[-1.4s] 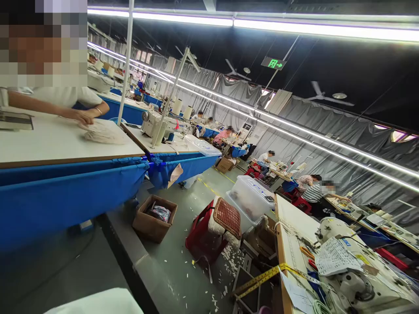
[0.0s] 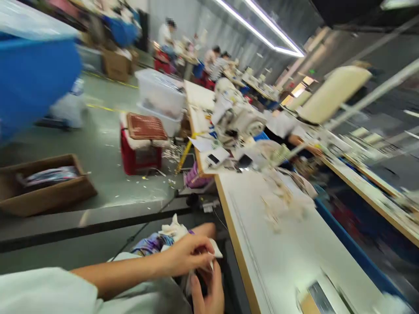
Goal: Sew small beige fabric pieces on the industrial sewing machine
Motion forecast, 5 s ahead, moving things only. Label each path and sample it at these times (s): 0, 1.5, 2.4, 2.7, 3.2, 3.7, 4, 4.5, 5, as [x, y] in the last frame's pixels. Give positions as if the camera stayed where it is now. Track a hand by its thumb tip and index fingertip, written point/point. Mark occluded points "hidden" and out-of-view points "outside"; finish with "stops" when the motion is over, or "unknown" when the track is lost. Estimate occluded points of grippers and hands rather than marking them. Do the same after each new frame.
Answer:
sewn cream fabric piece: [211, 253] [190, 256] [213, 251] stops
small sheer white fabric piece: hidden hidden hidden hidden outside outside outside outside [305, 306]
left hand: [220, 262]/[214, 261] [183, 229]/[187, 233] [272, 210]/[278, 208] [284, 217]/[283, 210] outside outside outside [311, 279]/[297, 274] [301, 226]/[290, 223]
right hand: [192, 274]/[195, 251] [202, 299]/[199, 297] unknown

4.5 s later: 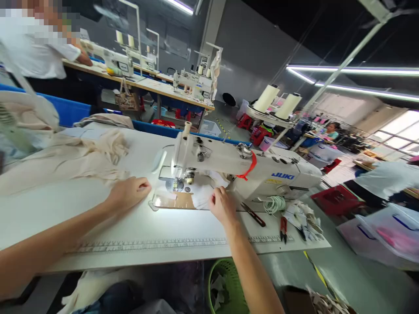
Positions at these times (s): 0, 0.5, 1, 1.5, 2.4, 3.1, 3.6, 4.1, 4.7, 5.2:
small sheer white fabric piece: [183, 196] [168, 195] [168, 195] [168, 197] [172, 199] [172, 198] [173, 197] [179, 192] stops
beige fabric panel: [98, 177] [98, 172] [98, 173] [113, 182] [144, 201] [144, 199] [139, 192] [139, 190] [139, 189] [143, 182]
left hand: [148, 188]/[145, 193] [110, 168]/[110, 172] [99, 167]/[103, 167] unknown
right hand: [213, 196]/[213, 197] [217, 192]/[215, 191] [215, 192]/[211, 190] [175, 210]/[173, 204] [178, 202]/[177, 202] [177, 203]/[172, 196] [175, 203]/[173, 200] [187, 195]/[181, 194] [186, 190]/[184, 192] [188, 184]/[188, 191]

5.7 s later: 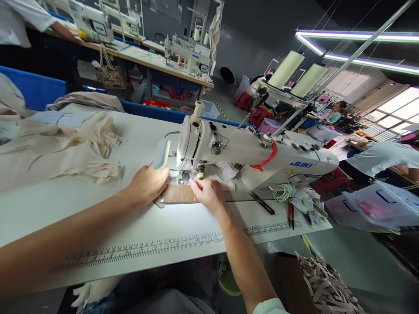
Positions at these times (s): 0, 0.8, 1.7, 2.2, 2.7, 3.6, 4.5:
small sheer white fabric piece: [180, 179] [153, 200] [165, 200] [167, 196] [176, 195] [180, 188] [184, 181]
beige fabric panel: [144, 194] [73, 270] [84, 242] [84, 242] [84, 242] hidden hidden
beige fabric panel: [88, 173] [88, 173] [89, 187] [133, 211] [145, 211] [108, 202] [109, 194]
left hand: [165, 177]/[164, 181] [132, 195]/[129, 202] [91, 163]/[86, 171] [160, 186]/[155, 192] [175, 186]/[170, 190] [169, 194]/[176, 195] [170, 190]/[178, 190]
right hand: [192, 181]/[195, 191] [173, 193]/[169, 196] [192, 200]/[184, 203] [180, 207]/[174, 200] [186, 204]/[179, 200] [181, 200]/[179, 193] [196, 192]/[190, 190]

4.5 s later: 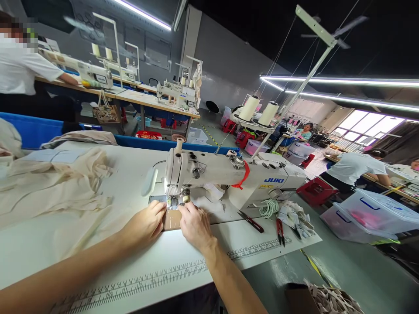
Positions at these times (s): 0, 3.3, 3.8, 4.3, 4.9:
small sheer white fabric piece: [173, 206] outside hidden hidden hidden
beige fabric panel: [95, 227] outside outside hidden hidden
small sheer white fabric piece: hidden [200, 211] [200, 211] [200, 211] [207, 205]
left hand: [159, 217]/[167, 216] outside unknown
right hand: [186, 216]/[180, 215] [164, 286]/[160, 294] outside [208, 203]/[205, 204] [210, 205]/[210, 204]

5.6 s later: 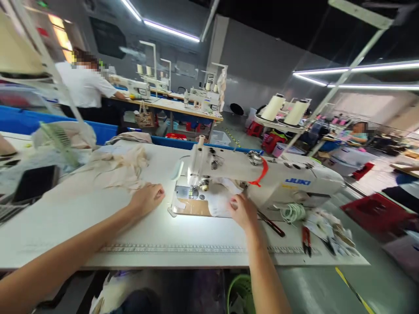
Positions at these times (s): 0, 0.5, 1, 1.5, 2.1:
small sheer white fabric piece: [193, 204] [182, 205] [183, 205] stops
beige fabric panel: [121, 181] [126, 185] [134, 189] [154, 212] [156, 213]
left hand: [163, 194]/[161, 197] [131, 178]/[129, 179] [145, 185]/[141, 189] [187, 200]/[181, 201] [183, 200]/[179, 201]
right hand: [229, 202]/[230, 201] [232, 199]/[230, 197] [188, 219]/[187, 215] [185, 211]/[188, 209] [188, 211]/[191, 212]

